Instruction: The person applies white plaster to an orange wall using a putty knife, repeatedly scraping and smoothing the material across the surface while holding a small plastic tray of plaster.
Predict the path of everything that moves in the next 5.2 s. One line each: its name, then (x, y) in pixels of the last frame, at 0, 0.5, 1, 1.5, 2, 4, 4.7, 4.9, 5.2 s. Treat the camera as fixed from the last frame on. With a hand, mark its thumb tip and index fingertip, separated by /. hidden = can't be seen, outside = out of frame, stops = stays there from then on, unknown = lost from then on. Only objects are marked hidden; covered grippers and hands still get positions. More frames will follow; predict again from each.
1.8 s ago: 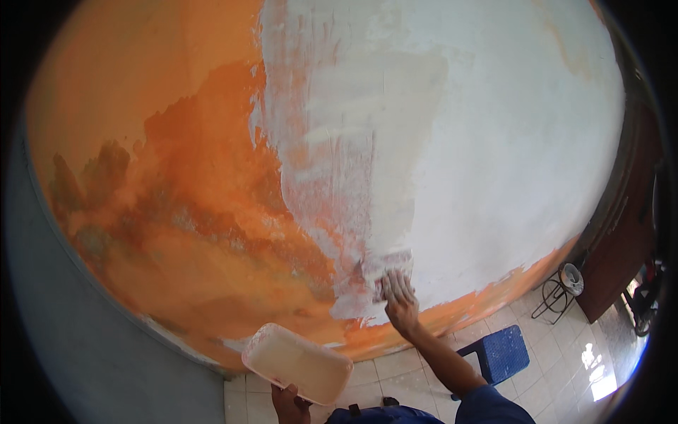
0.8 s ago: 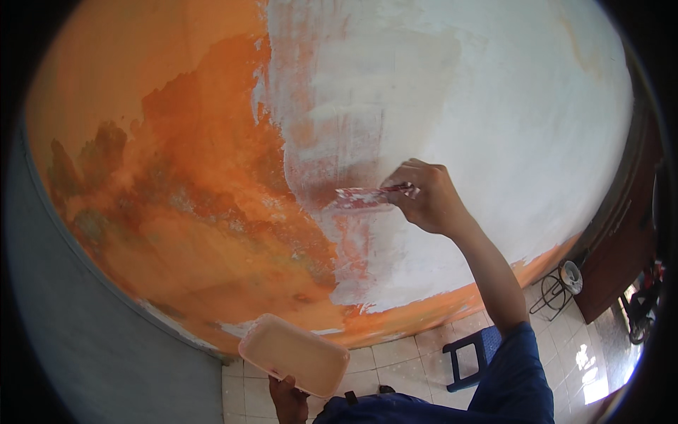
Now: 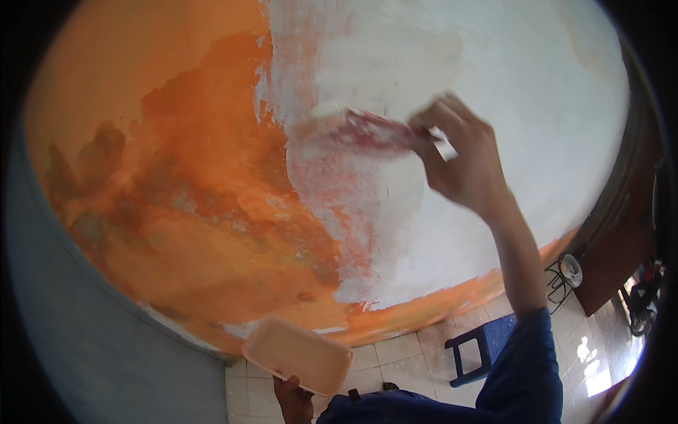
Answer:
red plaster-covered putty knife: (366, 131) (404, 181) (392, 252) (366, 197) (400, 133) (365, 60) (435, 35) (395, 147) (385, 230)
left hand: (296, 377)/(289, 354) (292, 375)/(282, 361) (289, 380)/(280, 365) (287, 376)/(277, 360) (289, 374)/(283, 357) (290, 374)/(283, 359) (295, 370)/(291, 357) stops
right hand: (412, 142)/(418, 137) (425, 217)/(412, 201) (416, 270)/(406, 261) (385, 229)/(373, 215) (423, 180)/(412, 160) (422, 117)/(401, 96) (468, 91)/(457, 71) (425, 193)/(417, 179) (427, 249)/(416, 238)

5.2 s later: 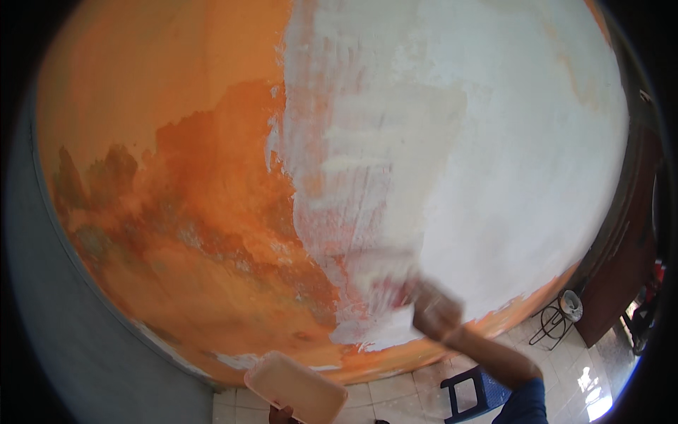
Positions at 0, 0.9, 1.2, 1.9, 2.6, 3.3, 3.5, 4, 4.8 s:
red plaster-covered putty knife: (383, 278) (434, 105) (381, 205) (401, 256) (388, 349) (404, 366) (400, 366) (398, 373) (411, 375)
pink plastic plaster tray: (296, 389) (293, 389) (297, 392) (301, 389) (331, 390) (356, 396) (362, 397) (366, 392) (385, 393)
left hand: (291, 405)/(288, 390) (290, 403)/(286, 389) (291, 405)/(289, 390) (295, 402)/(294, 389) (327, 405)/(322, 387) (354, 415)/(345, 394) (362, 416)/(345, 394) (376, 409)/(351, 393) (401, 407)/(370, 398)
right hand: (422, 297)/(412, 286) (469, 147)/(458, 135) (411, 249)/(403, 236) (423, 290)/(417, 280) (404, 362)/(397, 350) (420, 376)/(402, 358) (418, 369)/(407, 357) (412, 377)/(411, 373) (424, 377)/(424, 374)

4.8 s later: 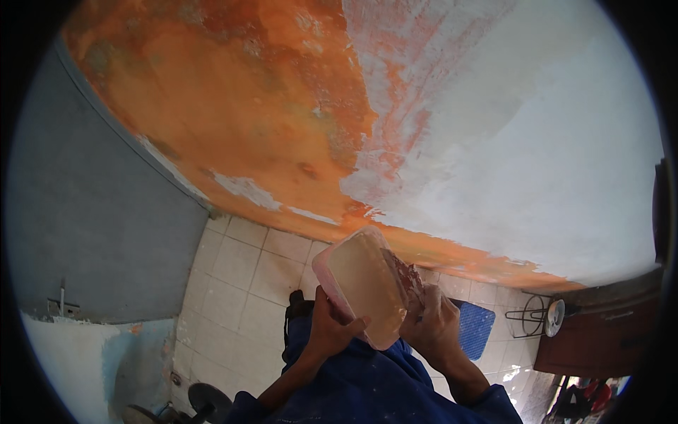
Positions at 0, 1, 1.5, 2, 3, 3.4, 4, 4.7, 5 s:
red plaster-covered putty knife: (403, 284) (358, 272) (381, 273) (374, 276) (382, 250) (393, 235) (400, 215) (426, 65) (386, 153)
pink plastic plaster tray: (360, 286) (343, 282) (338, 276) (338, 270) (327, 250) (334, 246) (337, 240) (300, 241) (269, 240)
left hand: (368, 316)/(341, 282) (344, 312)/(327, 274) (330, 301)/(321, 263) (322, 294)/(316, 257) (318, 269)/(318, 249) (321, 261)/(324, 245) (315, 249)/(333, 240) (279, 256)/(292, 241) (251, 255)/(264, 241)
right hand: (415, 297)/(417, 293) (368, 288)/(367, 279) (386, 287)/(396, 291) (390, 286)/(401, 293) (389, 266)/(388, 253) (402, 253)/(403, 239) (421, 237)/(417, 219) (404, 114)/(404, 74) (373, 183)/(374, 158)

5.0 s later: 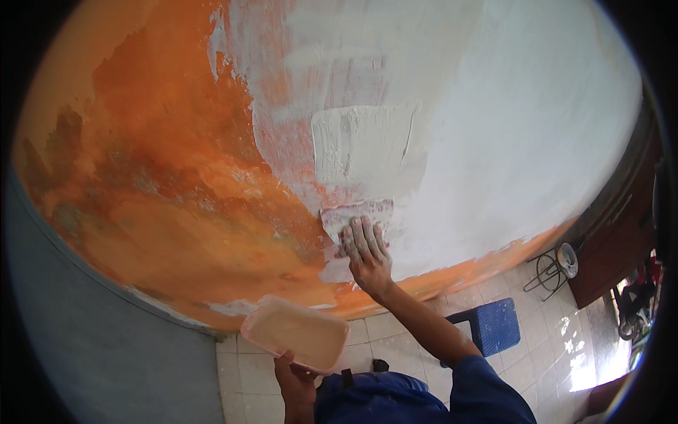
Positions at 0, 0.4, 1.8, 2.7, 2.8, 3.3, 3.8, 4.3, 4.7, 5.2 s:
red plaster-covered putty knife: (357, 223) (378, 124) (372, 117) (402, 146) (388, 200) (454, 115) (407, 219) (355, 189) (375, 216) (347, 202)
pink plastic plaster tray: (295, 335) (291, 335) (281, 337) (280, 338) (280, 338) (282, 337) (279, 342) stops
left hand: (286, 353)/(290, 339) (285, 352)/(287, 339) (278, 355)/(278, 339) (273, 356)/(276, 340) (276, 357)/(275, 341) (275, 356)/(280, 340) (276, 358)/(279, 342) (273, 360)/(274, 344) stops
right hand: (358, 251)/(350, 231) (372, 167)/(369, 137) (382, 166)/(376, 133) (403, 186)/(391, 161) (392, 226)/(380, 207) (447, 152)/(445, 131) (409, 232)/(410, 221) (359, 225)/(346, 198) (387, 250)/(371, 229) (348, 235)/(335, 211)

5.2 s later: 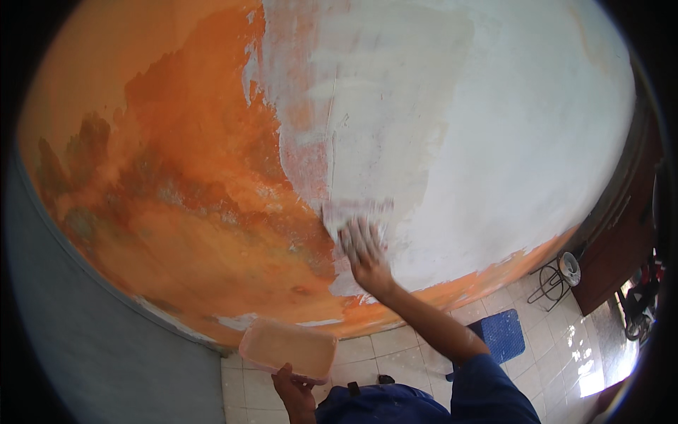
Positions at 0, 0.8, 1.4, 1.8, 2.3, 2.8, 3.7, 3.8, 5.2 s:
red plaster-covered putty knife: (357, 222) (345, 212) (388, 185) (370, 295) (361, 199) (385, 265) (410, 208) (400, 201) (355, 273)
right hand: (358, 251)/(347, 230) (347, 247)/(333, 226) (391, 219)/(376, 199) (375, 313)/(364, 301) (360, 232)/(349, 211) (388, 288)/(383, 277) (404, 238)/(404, 228) (394, 228)/(392, 214) (356, 286)/(346, 273)

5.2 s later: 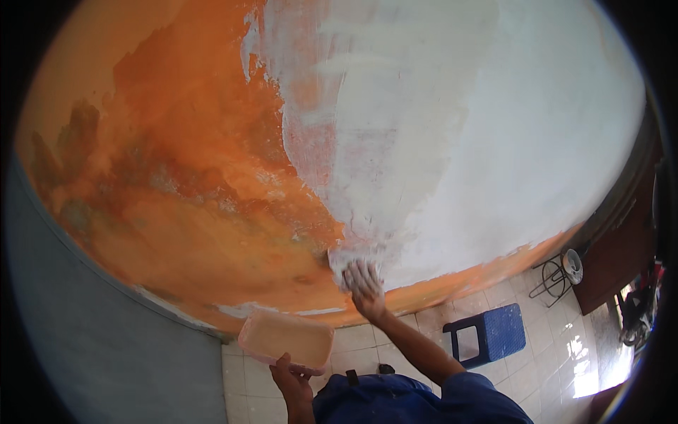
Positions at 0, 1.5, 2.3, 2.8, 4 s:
red plaster-covered putty knife: (355, 265) (377, 205) (418, 206) (392, 246) (393, 273)
left hand: (283, 358)/(280, 347) (288, 359)/(287, 348) (286, 361)/(283, 349) (289, 355)/(292, 345) (294, 359)/(295, 348)
right hand: (356, 279)/(346, 266) (376, 234)/(366, 214) (414, 241)/(424, 224) (411, 266)/(403, 258) (413, 285)/(413, 273)

